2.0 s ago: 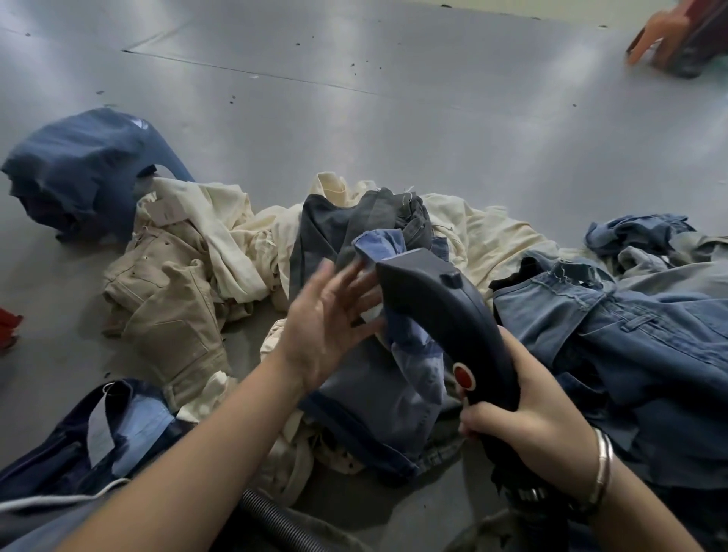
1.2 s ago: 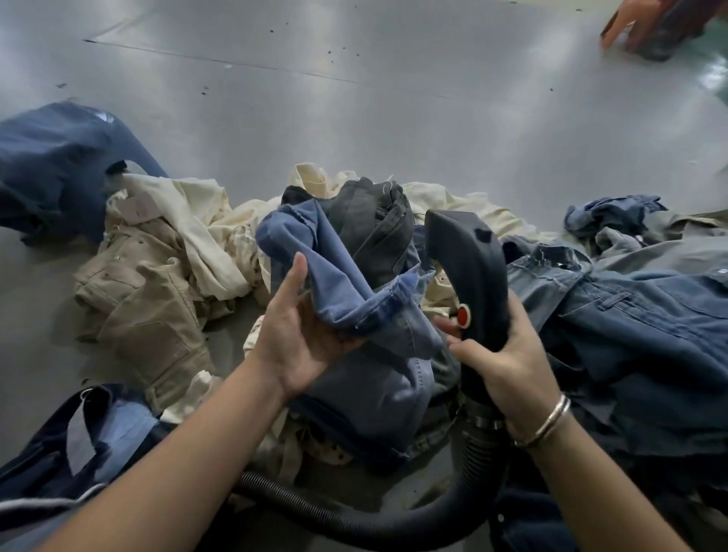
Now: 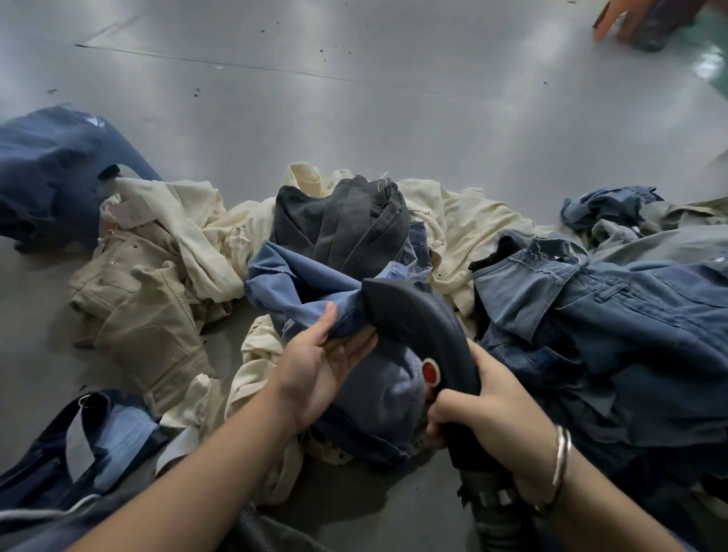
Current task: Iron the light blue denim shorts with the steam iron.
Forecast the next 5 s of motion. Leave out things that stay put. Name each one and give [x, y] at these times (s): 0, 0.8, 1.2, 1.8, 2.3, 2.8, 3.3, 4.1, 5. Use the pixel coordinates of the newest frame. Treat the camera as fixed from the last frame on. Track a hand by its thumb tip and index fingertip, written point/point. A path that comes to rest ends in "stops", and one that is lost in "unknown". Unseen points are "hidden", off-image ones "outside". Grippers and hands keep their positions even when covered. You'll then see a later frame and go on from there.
black handheld steam iron with hose: [438, 341] [424, 365] [436, 331] [409, 383] [442, 323] [465, 295] [459, 302] [418, 286] [509, 247]
light blue denim shorts: [358, 347] [351, 350] [355, 347] [342, 342] [349, 352] [361, 326] [361, 326] [353, 322] [387, 311]
left hand: [337, 305]/[368, 303] [333, 329]/[353, 315] [336, 345]/[351, 336] [312, 367]/[330, 354] [324, 360]/[337, 334] [309, 362]/[304, 351] [320, 363]/[323, 363] [301, 258]/[361, 278] [414, 309]/[435, 307]
right hand: [430, 416]/[422, 375] [421, 444]/[407, 395] [426, 387]/[424, 362] [412, 461]/[394, 409] [436, 362]/[438, 349] [449, 344]/[454, 320] [444, 352]/[447, 330] [396, 353]/[408, 290] [477, 313]/[473, 282]

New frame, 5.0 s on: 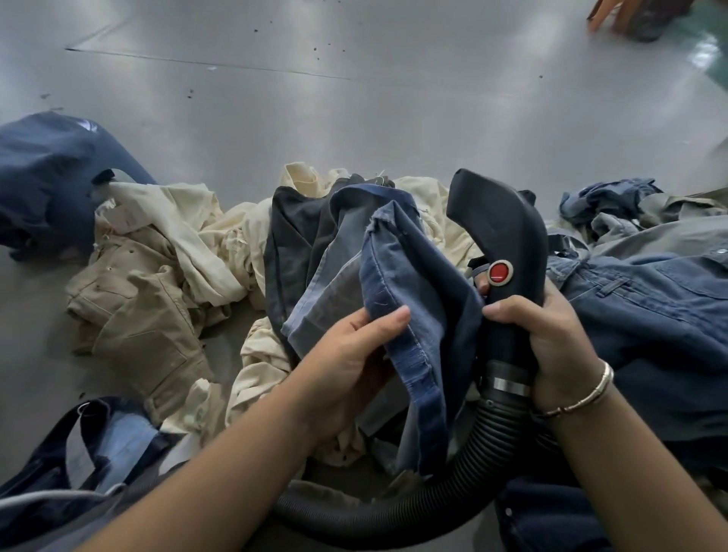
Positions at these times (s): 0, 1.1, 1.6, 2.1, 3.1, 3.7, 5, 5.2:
black handheld steam iron with hose: [510, 245] [465, 361] [462, 358] [465, 344] [508, 295] [491, 338] [485, 254] [475, 260]
light blue denim shorts: [387, 313] [385, 295] [373, 298] [362, 307] [382, 324] [379, 320] [384, 373] [384, 360]
left hand: [413, 311]/[435, 309] [368, 302]/[400, 258] [374, 351]/[401, 294] [372, 378]/[407, 314] [413, 345]/[425, 328] [404, 371]/[427, 343] [380, 360]/[380, 382] [385, 368]/[399, 339]
right hand: [479, 313]/[474, 281] [480, 458]/[445, 364] [481, 470]/[450, 392] [477, 448]/[454, 387] [498, 384]/[490, 323] [496, 427]/[474, 347] [462, 309]/[463, 285] [445, 303]/[456, 268]

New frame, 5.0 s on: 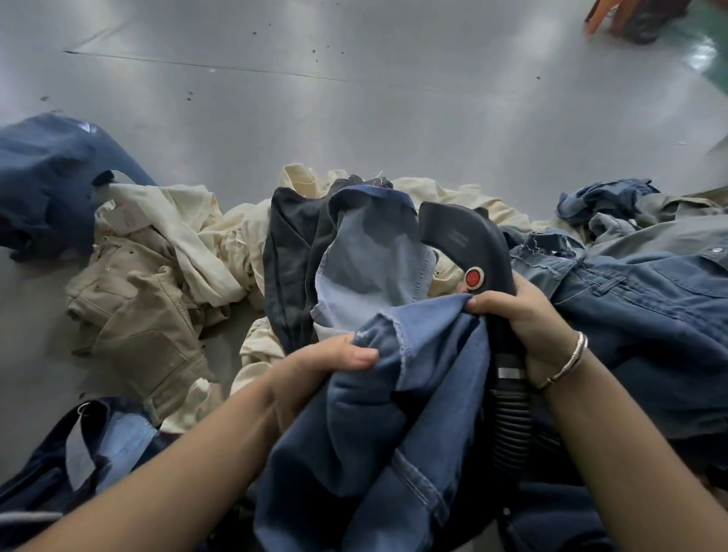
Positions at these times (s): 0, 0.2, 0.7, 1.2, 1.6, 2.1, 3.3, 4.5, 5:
black handheld steam iron with hose: [480, 253] [471, 259] [463, 335] [497, 276] [455, 351] [444, 304] [492, 252] [428, 344] [486, 262]
light blue denim shorts: [381, 370] [381, 357] [367, 331] [370, 347] [349, 345] [353, 347] [379, 318] [365, 283] [348, 303]
left hand: [378, 357]/[377, 378] [381, 364]/[396, 336] [347, 337]/[366, 288] [347, 371]/[381, 336] [310, 349]/[352, 310] [345, 400]/[389, 365] [455, 401]/[443, 366] [362, 349]/[385, 306] [281, 291]/[294, 276]
right hand: [458, 306]/[459, 283] [441, 301]/[452, 267] [482, 420]/[450, 322] [480, 353]/[482, 307] [478, 427]/[443, 336] [438, 381]/[425, 305] [458, 300]/[445, 270] [439, 431]/[408, 335] [450, 298]/[472, 269]

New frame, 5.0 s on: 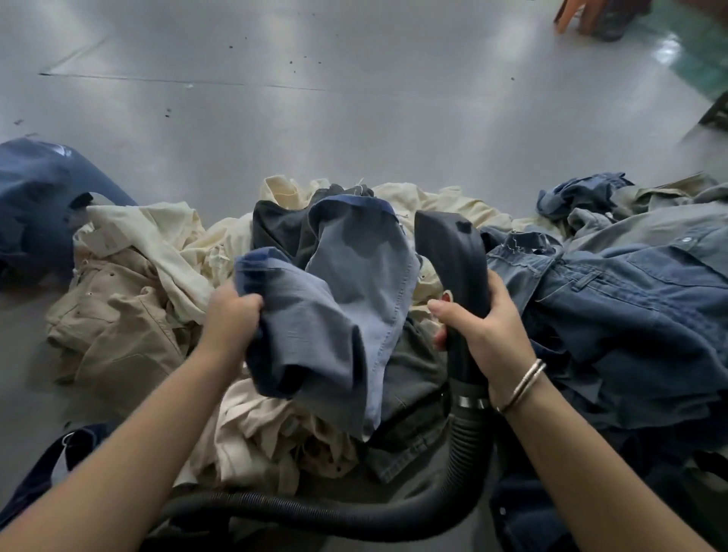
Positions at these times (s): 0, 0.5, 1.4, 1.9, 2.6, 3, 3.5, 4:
black handheld steam iron with hose: [460, 267] [461, 302] [502, 298] [466, 292] [505, 293] [459, 304] [452, 314] [461, 298]
light blue denim shorts: [332, 313] [320, 312] [313, 292] [291, 312] [289, 330] [291, 319] [295, 319] [298, 312]
left hand: [262, 306]/[274, 291] [408, 336]/[375, 307] [228, 269]/[206, 237] [360, 321]/[362, 308] [246, 327]/[229, 324] [355, 319]/[337, 272] [362, 290]/[347, 305] [348, 292]/[344, 302]
right hand: [426, 305]/[447, 275] [434, 337]/[449, 308] [465, 335]/[486, 303] [439, 335]/[451, 291] [468, 338]/[490, 301] [431, 350]/[454, 294] [433, 366]/[446, 302] [439, 356]/[443, 298]

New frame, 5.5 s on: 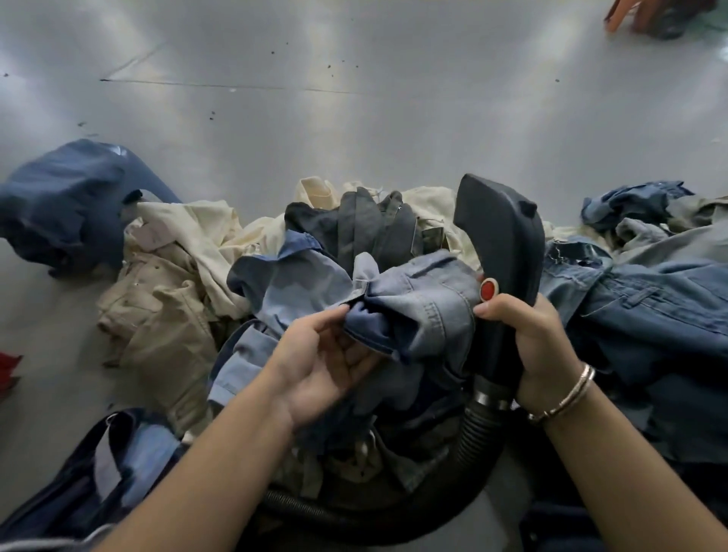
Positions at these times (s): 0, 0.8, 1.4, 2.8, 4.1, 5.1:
black handheld steam iron with hose: [508, 250] [520, 245] [501, 259] [505, 339] [488, 306] [477, 326]
light blue denim shorts: [347, 330] [352, 348] [347, 349] [337, 358] [341, 355] [334, 343]
left hand: [362, 310]/[381, 312] [347, 280]/[366, 316] [375, 338]/[390, 286] [344, 341]/[379, 310] [347, 332]/[367, 287] [318, 314]/[334, 257]
right hand: [463, 309]/[479, 301] [479, 316]/[481, 299] [471, 306]/[475, 294] [508, 436]/[494, 405] [459, 397]/[461, 373] [464, 422]/[450, 386]

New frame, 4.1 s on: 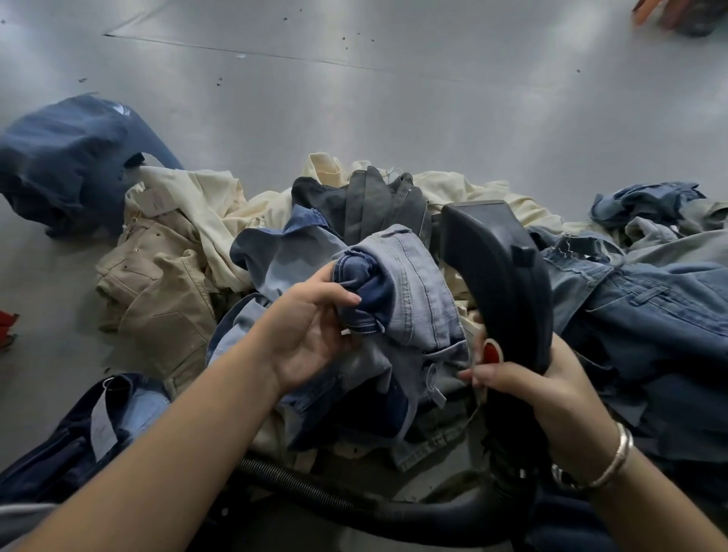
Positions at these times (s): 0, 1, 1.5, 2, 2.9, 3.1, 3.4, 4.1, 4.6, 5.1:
black handheld steam iron with hose: [507, 290] [496, 310] [488, 278] [549, 244] [514, 257] [535, 248] [535, 247] [429, 345] [545, 255] [484, 249]
light blue denim shorts: [353, 330] [345, 318] [364, 325] [355, 331] [348, 311] [355, 306] [360, 344] [333, 309] [367, 325] [370, 345]
left hand: [360, 308]/[382, 264] [332, 287]/[350, 231] [339, 254]/[359, 222] [414, 352]/[373, 350] [465, 336]/[433, 306] [400, 317]/[423, 304] [350, 335]/[383, 320] [337, 260]/[389, 269] [351, 285]/[394, 281] [386, 321]/[419, 324]
right hand: [471, 380]/[473, 357] [476, 404]/[464, 367] [447, 363]/[456, 322] [505, 319]/[491, 272] [479, 357]/[452, 306] [493, 350]/[476, 292] [494, 309]/[500, 295] [421, 409]/[420, 333] [496, 295]/[507, 280] [444, 290]/[466, 266]

